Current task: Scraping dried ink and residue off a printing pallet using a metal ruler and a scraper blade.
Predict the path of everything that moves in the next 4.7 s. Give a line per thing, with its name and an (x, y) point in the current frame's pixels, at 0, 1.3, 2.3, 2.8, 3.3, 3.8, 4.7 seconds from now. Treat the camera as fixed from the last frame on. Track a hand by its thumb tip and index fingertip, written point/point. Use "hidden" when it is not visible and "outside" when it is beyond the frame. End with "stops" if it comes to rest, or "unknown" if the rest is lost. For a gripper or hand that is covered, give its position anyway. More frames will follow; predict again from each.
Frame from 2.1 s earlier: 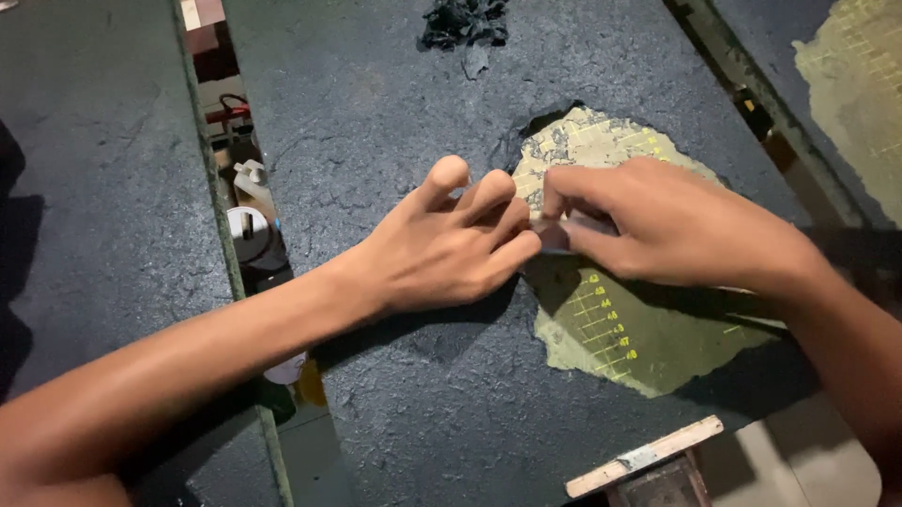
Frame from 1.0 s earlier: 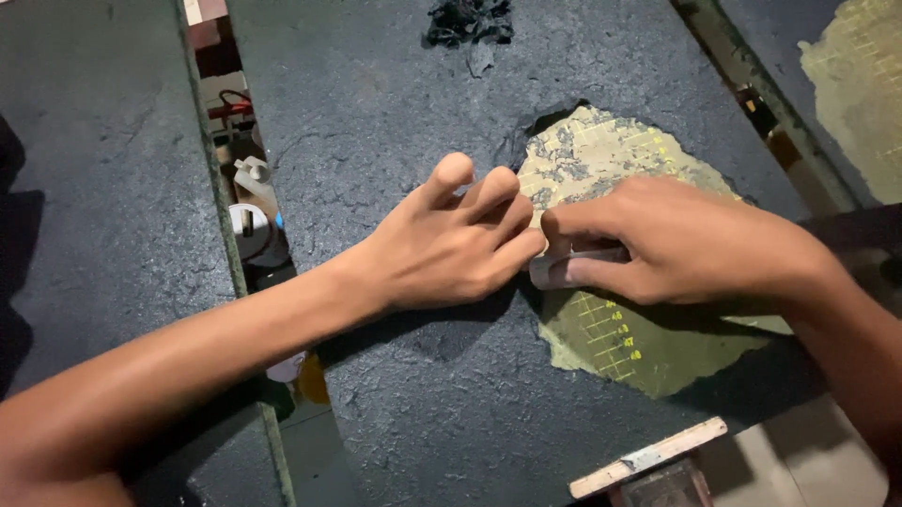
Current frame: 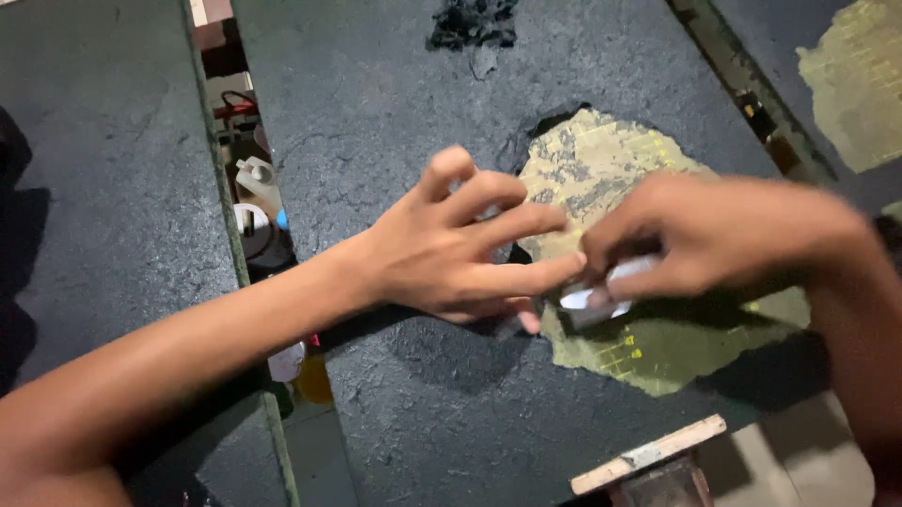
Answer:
long metal ruler: (761, 251) (852, 294) (820, 321) (794, 365) (817, 372) (828, 425) (800, 362)
left hand: (544, 333)/(571, 261) (560, 315)/(549, 300) (543, 290)/(532, 290) (557, 293)/(530, 290) (558, 288)/(532, 288) (558, 288)/(529, 288) (519, 268)/(525, 276)
right hand: (591, 312)/(619, 307) (604, 260)/(588, 232) (611, 265)/(616, 216) (572, 284)/(564, 256) (599, 298)/(588, 266) (597, 355)/(583, 321) (577, 279)/(574, 246)

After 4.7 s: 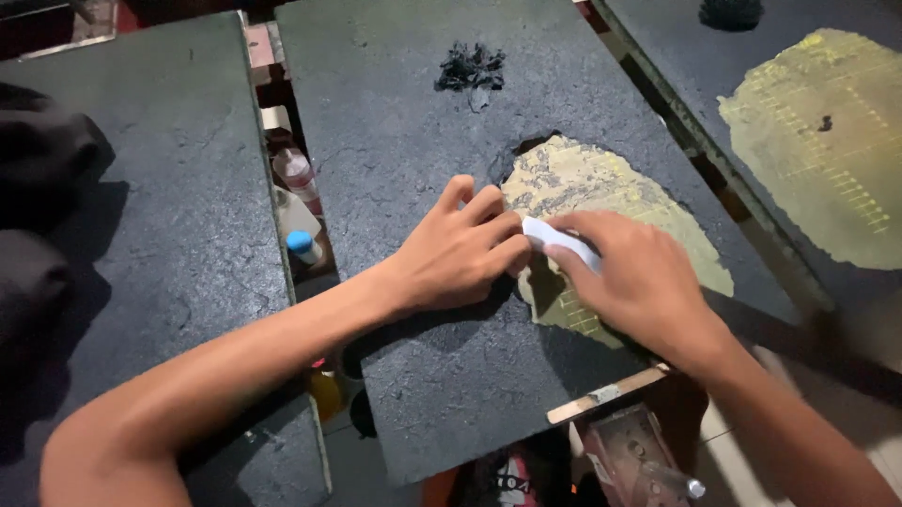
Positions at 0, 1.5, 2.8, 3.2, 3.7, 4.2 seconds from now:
long metal ruler: (708, 303) (719, 310) (698, 263) (694, 260) (684, 260) (690, 275)
left hand: (504, 239)/(509, 244) (516, 238)/(542, 213) (514, 228)/(506, 231) (514, 225)/(496, 226) (525, 234)/(475, 237) (509, 230)/(480, 241)
right hand: (549, 249)/(547, 229) (564, 300)/(552, 275) (552, 223)/(553, 198) (545, 228)/(545, 201) (554, 217)/(554, 197) (548, 218)/(550, 195)

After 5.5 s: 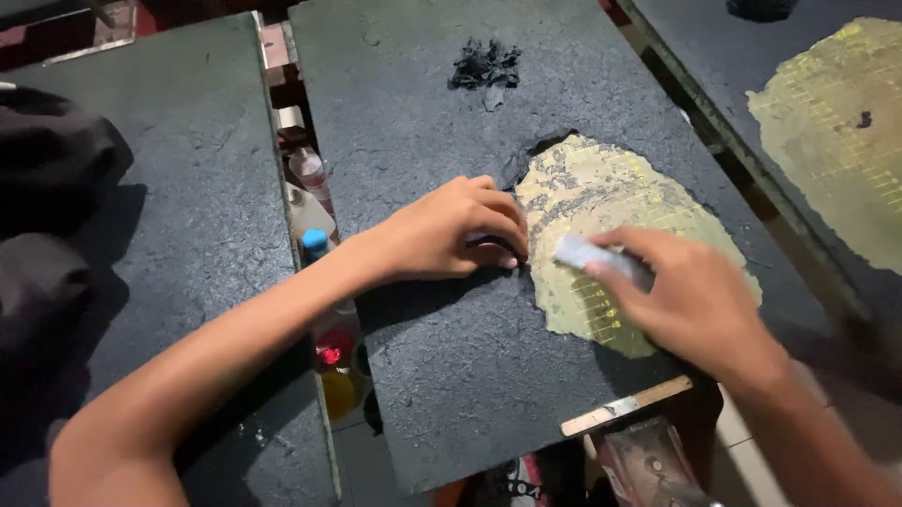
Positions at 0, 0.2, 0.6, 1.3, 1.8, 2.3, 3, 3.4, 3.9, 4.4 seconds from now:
long metal ruler: (733, 307) (737, 293) (710, 279) (721, 292) (718, 317) (693, 320) (726, 375) (737, 347) (715, 334) (708, 335)
left hand: (514, 266)/(525, 257) (521, 255)/(514, 253) (516, 242)/(515, 241) (529, 237)/(514, 237) (528, 237)/(513, 235) (521, 230)/(508, 234) (516, 233)/(540, 220) (530, 300)/(544, 280) (533, 264)/(517, 257) (539, 264)/(513, 256)
right hand: (595, 274)/(588, 247) (600, 255)/(600, 235) (550, 239)/(554, 217) (564, 246)/(564, 229) (559, 275)/(560, 260) (549, 271)/(554, 259) (568, 324)/(572, 302) (581, 302)/(582, 281) (550, 279)/(563, 262) (555, 282)/(558, 259)

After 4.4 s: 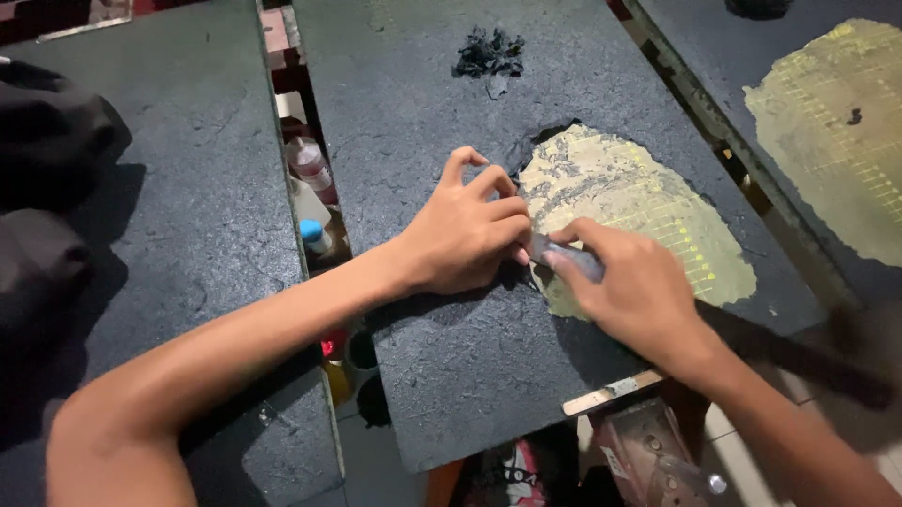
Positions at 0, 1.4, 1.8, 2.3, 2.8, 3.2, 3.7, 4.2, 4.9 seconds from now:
long metal ruler: (705, 317) (711, 310) (699, 243) (682, 265) (669, 253) (665, 262) (748, 238) (756, 156) (726, 156)
left hand: (542, 247)/(516, 239) (523, 225)/(508, 227) (524, 227)/(508, 226) (525, 224)/(510, 227) (516, 218)/(505, 224) (496, 162)/(496, 162) (501, 178)/(504, 171) (475, 128)/(432, 164) (471, 148)/(478, 103)
right hand: (556, 266)/(558, 245) (571, 319)/(562, 295) (569, 311)/(579, 286) (554, 296)/(554, 286) (531, 279)/(537, 274) (530, 274)/(544, 268) (607, 246)/(621, 220) (595, 162)/(617, 150) (556, 162)/(566, 151)

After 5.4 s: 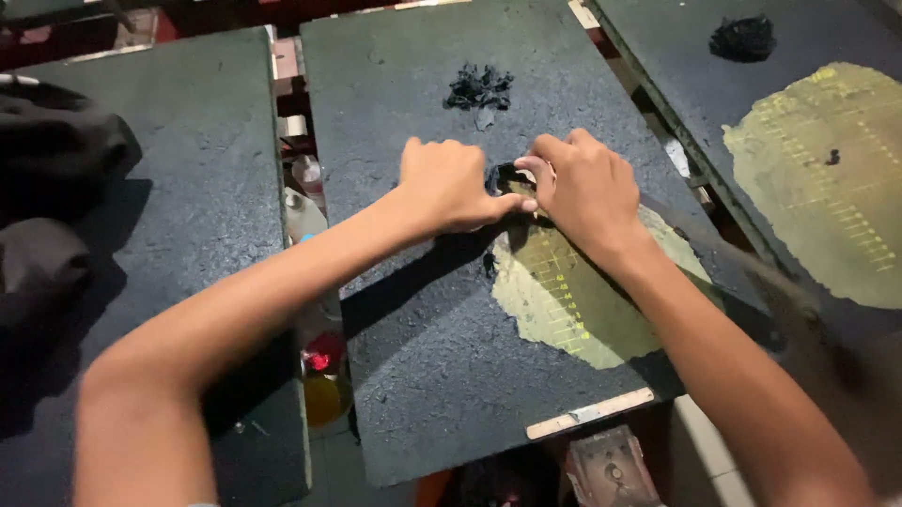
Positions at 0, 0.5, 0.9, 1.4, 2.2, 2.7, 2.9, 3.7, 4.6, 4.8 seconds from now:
long metal ruler: (662, 223) (685, 202) (662, 173) (652, 166) (692, 155) (646, 176) (659, 168) (656, 187) (706, 192) (702, 192)
left hand: (526, 207)/(466, 194) (493, 175)/(471, 185) (486, 172)/(461, 181) (483, 173)/(462, 184) (480, 173)/(462, 180) (479, 171)/(461, 180) (480, 171)/(462, 182) (482, 173)/(463, 178) (485, 175)/(459, 185) (482, 175)/(469, 169)
right hand: (529, 164)/(538, 167) (534, 165)/(539, 169) (519, 204)/(522, 190) (526, 178)/(533, 176) (536, 173)/(545, 166) (507, 199)/(519, 193) (520, 182)/(533, 176) (511, 185)/(522, 183) (572, 137)/(582, 138) (569, 137)/(583, 141)

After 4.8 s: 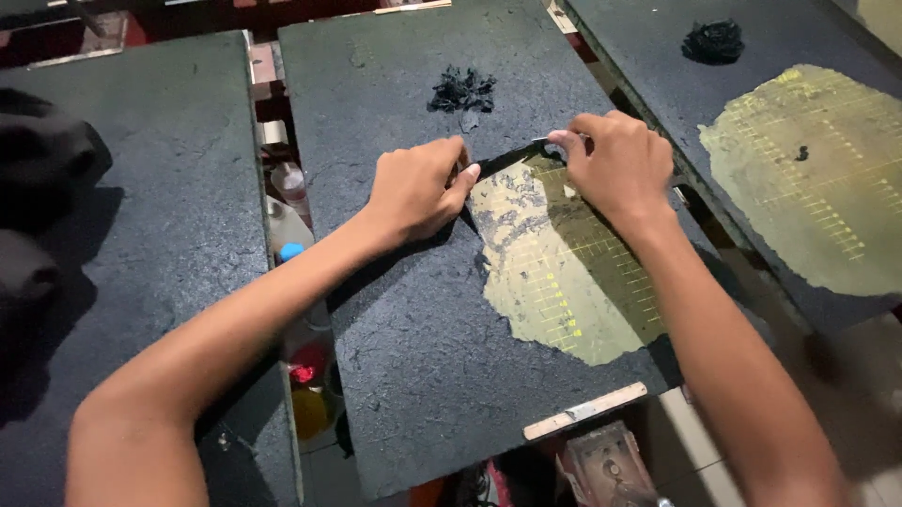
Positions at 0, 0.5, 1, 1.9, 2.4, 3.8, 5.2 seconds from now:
long metal ruler: (688, 189) (690, 165) (642, 264) (647, 242) (666, 232) (686, 222) (662, 221)
left hand: (472, 175)/(459, 170) (469, 171)/(453, 173) (471, 169)/(475, 147) (471, 170)/(476, 146) (472, 170)/(473, 150) (469, 238)/(481, 215) (503, 218)/(476, 208)
right hand: (557, 137)/(571, 140) (516, 193)/(521, 178) (495, 202)/(503, 192) (509, 184)/(514, 172) (508, 221)/(512, 207) (531, 190)/(534, 171) (507, 201)/(504, 183)

